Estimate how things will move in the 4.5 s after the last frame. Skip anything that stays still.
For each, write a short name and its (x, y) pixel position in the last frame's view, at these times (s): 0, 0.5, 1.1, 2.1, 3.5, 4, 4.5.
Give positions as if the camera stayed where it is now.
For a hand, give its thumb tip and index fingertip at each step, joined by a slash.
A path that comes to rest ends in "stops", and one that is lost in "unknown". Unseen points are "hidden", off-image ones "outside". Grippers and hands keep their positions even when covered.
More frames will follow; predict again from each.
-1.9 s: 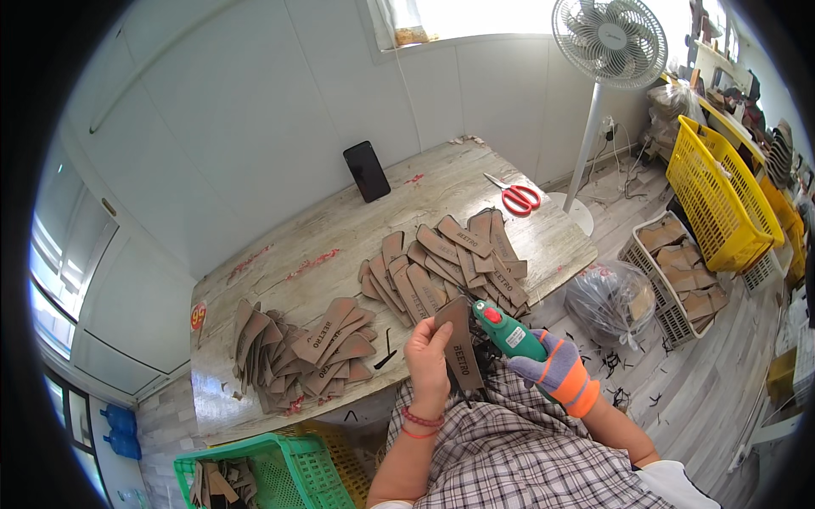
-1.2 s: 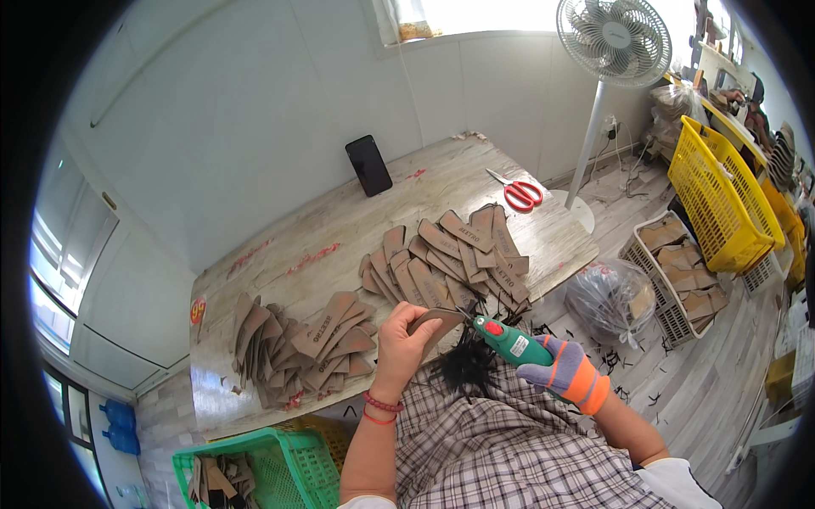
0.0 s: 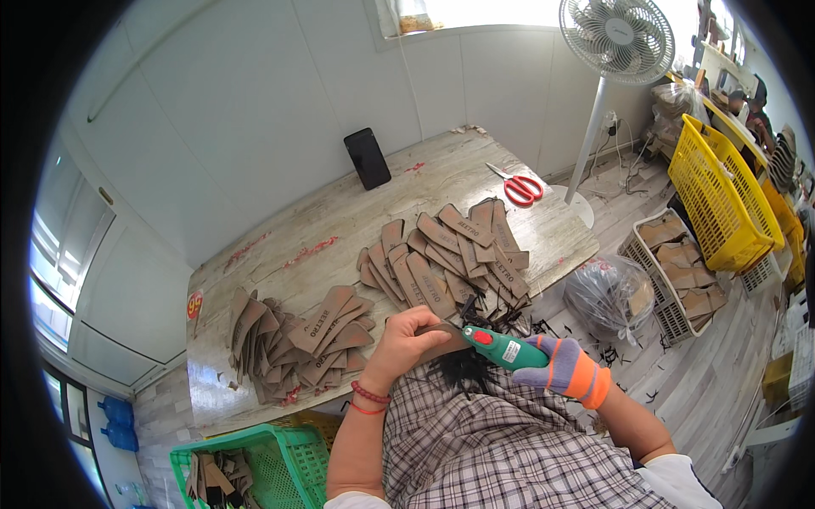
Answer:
green electric cutter: (504, 349) (511, 340) (503, 335) (508, 323) (511, 337) (518, 342) (516, 344)
brown printed fabric piece: (438, 344) (320, 326) stops
brown printed fabric piece: (427, 281) (427, 281) (419, 300) (475, 325) (438, 323) stops
left hand: (445, 336)/(441, 335) (363, 285)/(348, 279) (400, 279)/(394, 278) (461, 310)/(460, 308) (433, 316)/(430, 315) stops
right hand: (512, 378)/(518, 352) (515, 369)/(520, 353) (507, 363)/(513, 349) (509, 351)/(514, 333) (520, 368)/(523, 343) (526, 371)/(529, 345) (525, 375)/(527, 347)

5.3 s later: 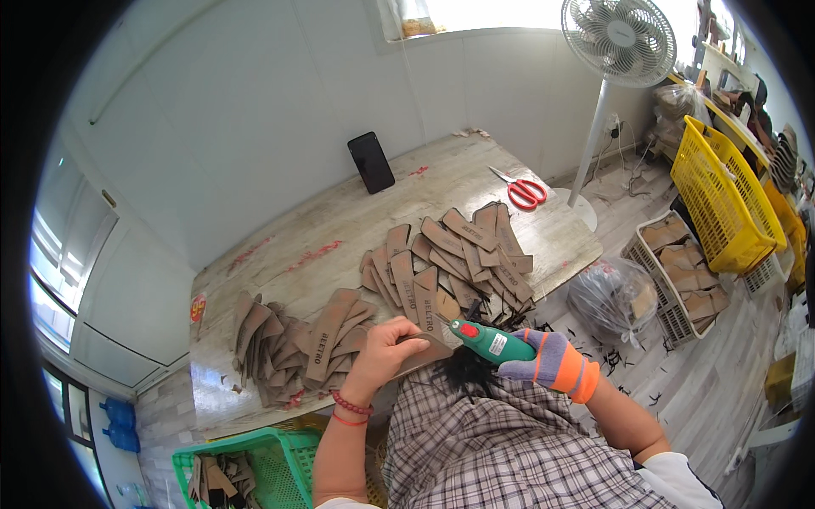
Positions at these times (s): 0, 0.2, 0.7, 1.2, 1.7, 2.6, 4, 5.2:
green electric cutter: (492, 342) (504, 344) (506, 335) (501, 331) (509, 324) (513, 334) (499, 344) (509, 326)
brown printed fabric piece: (427, 352) (316, 360) (325, 335) (325, 335) (325, 335) (325, 335) hidden hidden
brown printed fabric piece: (427, 299) (427, 299) (426, 295) (456, 312) (478, 330) (438, 335) (312, 357) (324, 340)
brown printed fabric piece: (405, 282) (405, 282) (405, 282) (405, 282) (405, 282) (405, 282) (405, 282) (463, 305)
left hand: (424, 341)/(417, 343) (354, 320)/(346, 317) (425, 285)/(415, 284) (434, 293)/(434, 293) (460, 311)/(462, 310) (434, 316)/(436, 312) (351, 316)/(341, 314) (443, 292)/(444, 292)
right hand: (500, 372)/(505, 348) (510, 372)/(514, 352) (509, 358)/(513, 349) (502, 358)/(510, 343) (509, 353)/(516, 336) (516, 364)/(520, 341) (506, 373)/(512, 349) (510, 355)/(515, 337)

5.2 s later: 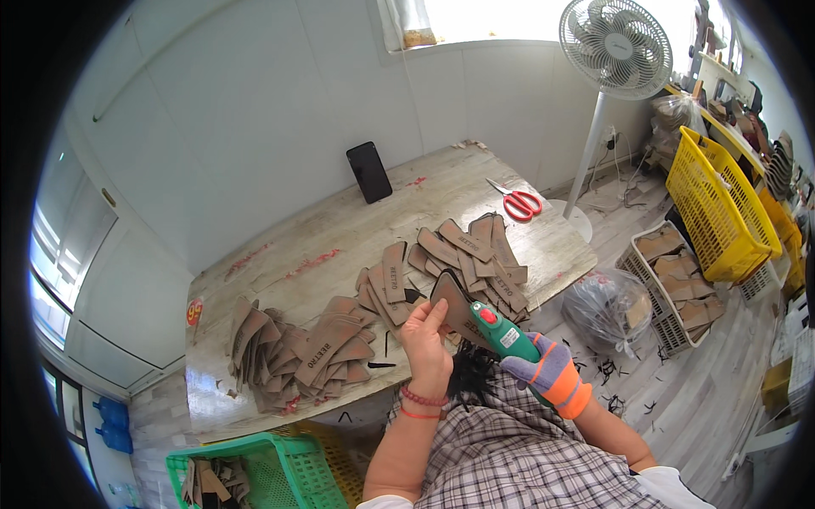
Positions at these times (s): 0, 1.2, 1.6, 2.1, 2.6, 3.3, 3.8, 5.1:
green electric cutter: (504, 335) (508, 342) (507, 350) (499, 354) (510, 346) (499, 327) (502, 328) (512, 328)
brown printed fabric piece: (460, 313) (431, 340) (426, 340) (430, 354) (370, 347) (311, 336) stops
brown printed fabric piece: (393, 272) (393, 272) (393, 272) (393, 272) (393, 272) (412, 276) (458, 304) (445, 330)
left hand: (440, 301)/(441, 301) (429, 319)/(429, 320) (426, 328)/(422, 328) (439, 342)/(434, 340) (340, 306)/(332, 301) (399, 256)/(396, 252) (435, 284)/(432, 283) (440, 310)/(446, 308)
right hand: (505, 364)/(511, 346) (514, 373)/(517, 345) (516, 383)/(520, 351) (510, 386)/(511, 348) (514, 375)/(521, 349) (499, 358)/(510, 339) (501, 358)/(510, 339) (514, 364)/(522, 334)

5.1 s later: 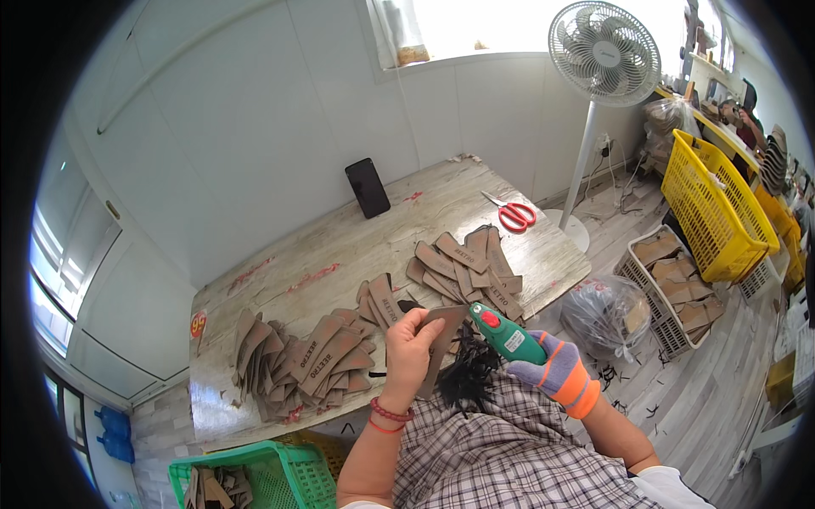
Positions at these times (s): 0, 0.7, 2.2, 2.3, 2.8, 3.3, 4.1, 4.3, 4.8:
green electric cutter: (507, 336) (502, 348) (512, 334) (512, 337) (506, 349) (499, 358) (491, 365) (488, 364) (483, 349)
brown printed fabric piece: (441, 338) (308, 347) (308, 347) (308, 347) (308, 347) (308, 347) (308, 347) (308, 347) hidden
brown printed fabric piece: hidden hidden (463, 345) (454, 345) (430, 339) (427, 344) (419, 353) (418, 358) (334, 341)
left hand: (437, 319)/(442, 318) (383, 286)/(375, 284) (455, 320)/(457, 317) (449, 320)/(453, 316) (432, 326)/(432, 325) (430, 339)/(427, 338) (420, 346)/(418, 345) (425, 350)/(423, 349) (357, 329)/(354, 332)
right hand: (509, 370)/(516, 341) (503, 374)/(510, 356) (511, 365)/(518, 346) (511, 368)/(518, 346) (510, 380)/(516, 352) (510, 388)/(512, 354) (502, 393)/(506, 361) (500, 394)/(504, 362) (488, 379)/(492, 356)

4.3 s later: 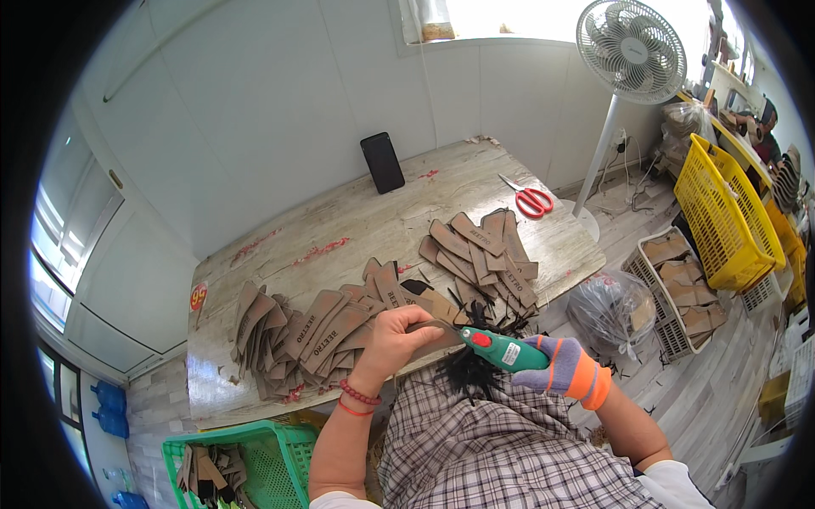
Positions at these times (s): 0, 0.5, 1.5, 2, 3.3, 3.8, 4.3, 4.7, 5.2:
green electric cutter: (503, 350) (498, 334) (500, 329) (505, 328) (525, 323) (521, 338) (514, 347) (496, 346) (520, 339)
brown printed fabric piece: (434, 340) (343, 319) (309, 331) (309, 331) (309, 331) (309, 331) (309, 331) (309, 331) hidden
brown printed fabric piece: (388, 284) (388, 284) (397, 279) (457, 296) (472, 324) (458, 319) (448, 331) (442, 346) (311, 317)
left hand: (438, 331)/(436, 331) (367, 307)/(364, 310) (385, 279)/(381, 269) (424, 280)/(423, 280) (454, 298)/(459, 296) (448, 309)/(446, 309) (445, 322)/(442, 321) (444, 331)/(440, 332) (364, 287)/(350, 279)
right hand: (514, 381)/(518, 349) (502, 366)/(506, 342) (503, 358)/(509, 344) (502, 354)/(513, 339) (523, 355)/(532, 331) (525, 369)/(532, 342) (522, 377)/(526, 346) (506, 376)/(510, 349) (522, 366)/(527, 351)

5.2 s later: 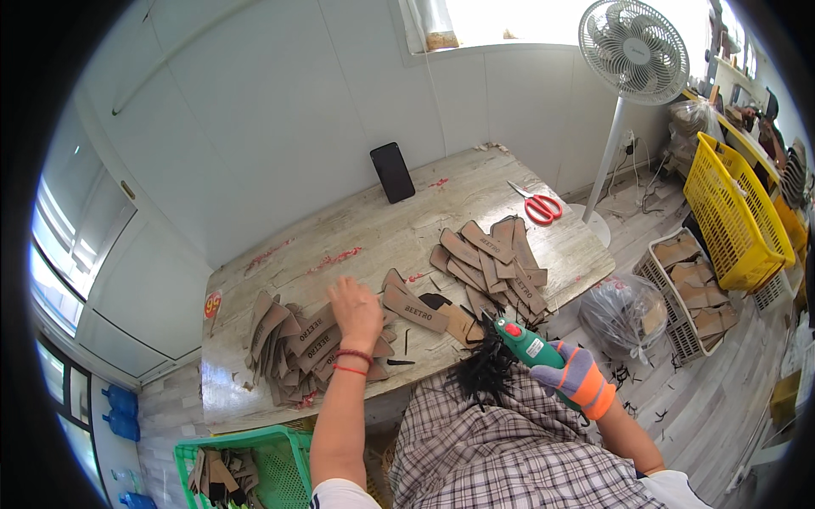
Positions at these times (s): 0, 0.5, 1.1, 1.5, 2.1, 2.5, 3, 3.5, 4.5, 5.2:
green electric cutter: (528, 346) (520, 334) (522, 333) (527, 327) (526, 336) (525, 342) (523, 352) (512, 352) (514, 351) (499, 337)
brown printed fabric piece: (414, 309) (445, 303) (493, 305) (511, 328) (471, 338) (455, 337) (453, 338) (458, 350) (440, 298) (430, 311)
left hand: (375, 296)/(362, 288) (429, 286)/(425, 283) (465, 298)/(465, 299) (481, 312)/(481, 311) (456, 311)/(459, 311) (449, 314)/(450, 314) (448, 326)/(444, 324) (464, 338)/(460, 337) (458, 318)/(455, 311) (449, 330)/(445, 321)
right hand: (531, 373)/(536, 357) (521, 364)/(529, 347) (518, 361)/(528, 343) (526, 355)/(532, 337) (525, 368)/(533, 342) (527, 374)/(533, 347) (532, 383)/(533, 352) (521, 381)/(526, 351) (514, 379)/(525, 359) (506, 367)/(514, 349)

